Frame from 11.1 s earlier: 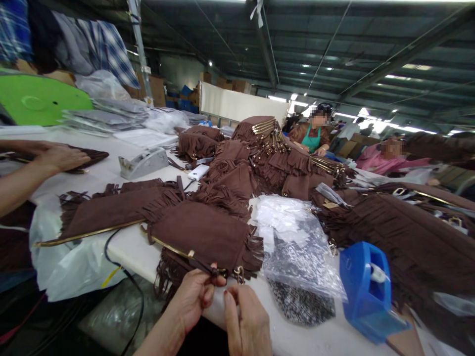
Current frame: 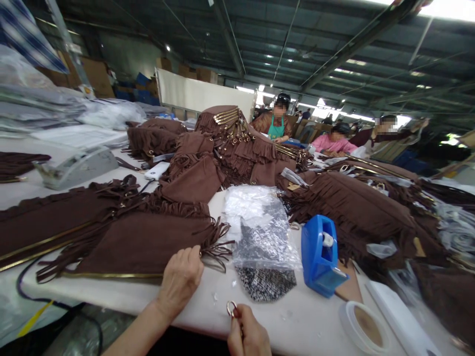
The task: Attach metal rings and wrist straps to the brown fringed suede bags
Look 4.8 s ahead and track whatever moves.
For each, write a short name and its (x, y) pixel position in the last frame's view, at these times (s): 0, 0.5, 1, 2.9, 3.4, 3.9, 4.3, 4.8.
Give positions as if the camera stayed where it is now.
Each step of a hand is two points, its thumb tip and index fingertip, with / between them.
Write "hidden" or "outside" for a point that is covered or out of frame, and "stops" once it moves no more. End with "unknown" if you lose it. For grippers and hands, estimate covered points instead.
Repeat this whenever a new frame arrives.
brown fringed suede bag: (141, 245) (149, 251) (149, 252) (167, 269) (172, 250) (175, 258) (175, 260) (153, 272)
brown wrist strap with gold ring: hidden (210, 273) (205, 265) hidden hidden hidden hidden hidden
left hand: (197, 257)/(200, 249) (193, 270)/(197, 267) (193, 271)/(198, 273) (93, 254)/(90, 252) (124, 226)/(137, 227) (155, 233)/(165, 242) (157, 242)/(167, 232) (154, 243)/(166, 241)

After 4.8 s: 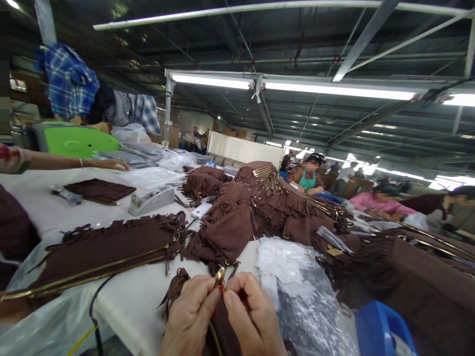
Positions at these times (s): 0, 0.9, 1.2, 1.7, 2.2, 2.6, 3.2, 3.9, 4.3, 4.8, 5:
brown fringed suede bag: (221, 321) (219, 326) (215, 328) (218, 329) (222, 331) (220, 335) (217, 335) (220, 337) (221, 341) stops
left hand: (220, 290)/(224, 290) (214, 298)/(220, 292) (211, 297)/(214, 292) (208, 302)/(214, 277) (206, 311)/(215, 286) (202, 312)/(214, 290) (208, 301)/(214, 309) (210, 304)/(214, 307) (209, 315)/(214, 298) (208, 302)/(212, 304) (210, 299)/(213, 304)
right hand: (231, 288)/(230, 299) (229, 278)/(221, 284) (226, 285)/(218, 292) (227, 289)/(215, 294) (227, 289)/(220, 307) (225, 296)/(219, 305) (225, 296)/(219, 303) (226, 292)/(218, 305) (226, 300)/(224, 308) (231, 302)/(229, 311) (232, 303)/(228, 310)

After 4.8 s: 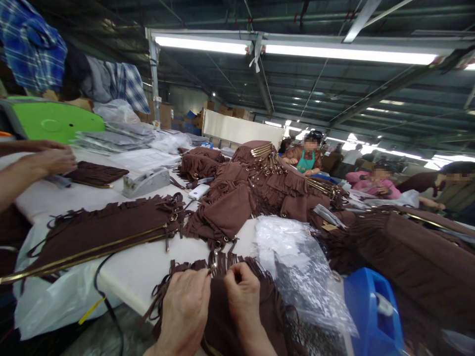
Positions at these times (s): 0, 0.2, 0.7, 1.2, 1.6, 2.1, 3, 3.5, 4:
brown fringed suede bag: (220, 309) (220, 308) (220, 312) (221, 307) (221, 312) (223, 317) (233, 320) stops
left hand: (206, 275)/(211, 276) (209, 272)/(213, 276) (211, 273)/(207, 290) (209, 280)/(213, 270) (205, 287)/(210, 271) (205, 283)/(210, 284) (216, 285)/(216, 285) (213, 287)/(211, 289) (218, 285)/(216, 282)
right hand: (230, 273)/(228, 281) (231, 274)/(227, 280) (225, 274)/(223, 277) (218, 272)/(214, 276) (220, 278)/(215, 285) (219, 282)/(214, 288) (220, 286)/(217, 297) (220, 289)/(215, 298) (229, 281)/(224, 289)

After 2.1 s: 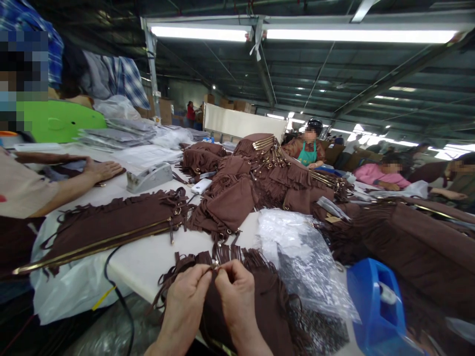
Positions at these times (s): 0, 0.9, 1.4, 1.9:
brown fringed suede bag: (226, 305) (236, 307) stops
left hand: (208, 273)/(214, 274) (219, 274)/(219, 275) (216, 276)/(214, 278) (221, 274)/(219, 271)
right hand: (221, 272)/(217, 277) (223, 276)/(220, 286) (223, 278)/(218, 286) (232, 271)/(226, 278)

